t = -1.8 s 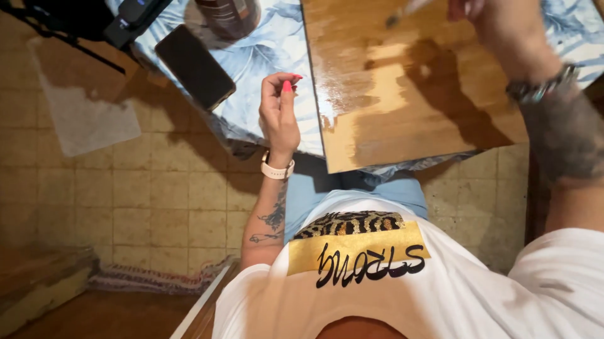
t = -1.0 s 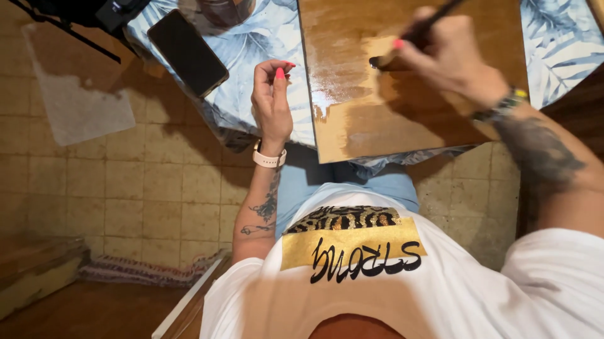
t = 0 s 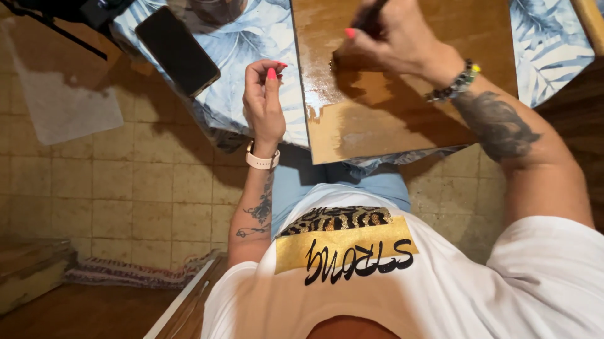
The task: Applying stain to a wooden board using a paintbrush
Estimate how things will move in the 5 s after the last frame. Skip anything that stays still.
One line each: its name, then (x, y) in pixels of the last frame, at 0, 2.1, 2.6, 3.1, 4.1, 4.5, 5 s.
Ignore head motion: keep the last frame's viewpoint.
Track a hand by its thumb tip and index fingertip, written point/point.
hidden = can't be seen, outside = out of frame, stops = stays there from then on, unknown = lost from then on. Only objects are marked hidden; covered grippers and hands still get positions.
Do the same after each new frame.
long black-handled paintbrush: (374, 11) (355, 14) (406, 14) (369, 16) (504, 5) (374, 27) (411, 40)
right hand: (350, 31)/(357, 37) (336, 19)/(346, 26) (392, 18)/(398, 19) (349, 17)/(357, 18) (462, 19)/(465, 23) (339, 47)/(344, 45) (369, 62)/(378, 66)

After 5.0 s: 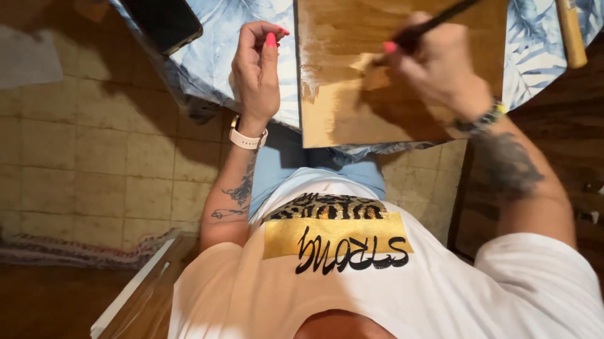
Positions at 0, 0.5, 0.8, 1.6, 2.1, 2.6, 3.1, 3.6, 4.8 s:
long black-handled paintbrush: (429, 24) (473, 22) (410, 25) (451, 39) (432, 47) (434, 55) (445, 62) (484, 69) (492, 77)
right hand: (381, 42)/(388, 49) (429, 37)/(442, 39) (367, 43)/(373, 38) (405, 51)/(408, 53) (373, 63)/(376, 60) (370, 66)/(374, 60) (387, 70)/(391, 75) (426, 74)/(431, 77) (433, 71)/(443, 82)

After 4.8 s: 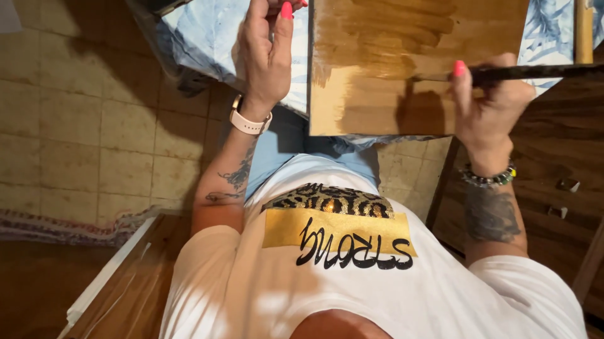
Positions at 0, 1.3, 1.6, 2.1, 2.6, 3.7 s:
long black-handled paintbrush: (525, 73) (482, 72) (487, 72) (475, 48) (483, 43) (518, 24)
right hand: (461, 60)/(469, 73) (415, 62)/(421, 81) (419, 61)/(425, 77) (404, 45)/(408, 49) (414, 44)/(416, 46) (446, 28)/(455, 34)

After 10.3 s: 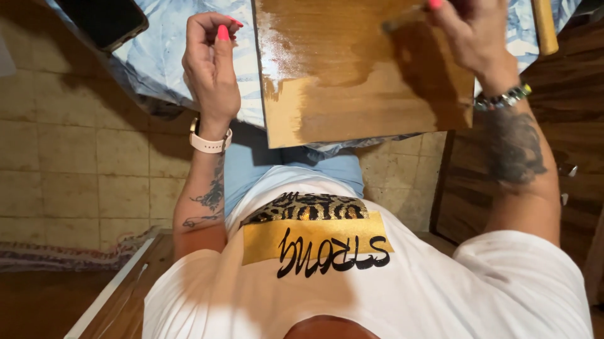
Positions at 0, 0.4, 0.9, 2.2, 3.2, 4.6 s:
long black-handled paintbrush: (427, 7) outside hidden outside (364, 13) outside
left hand: (222, 31)/(230, 24) (212, 31)/(221, 25) (191, 40)/(208, 34) (174, 38)/(176, 5) (185, 40)/(183, 13) (184, 39)/(186, 18)
right hand: outside/(429, 4) (437, 7)/(451, 21) unknown

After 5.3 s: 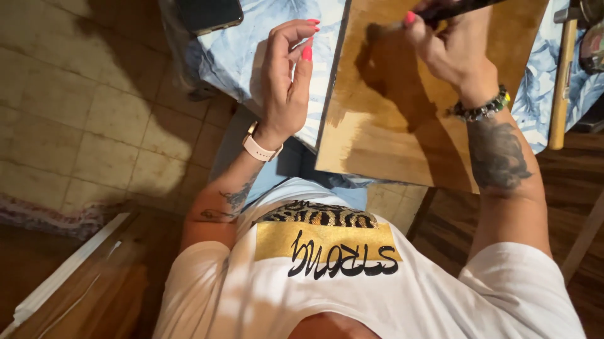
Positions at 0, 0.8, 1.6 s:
long black-handled paintbrush: (462, 7) (478, 11) (459, 36)
right hand: (410, 8)/(418, 30) (411, 13)/(417, 21) (392, 33)/(397, 37)

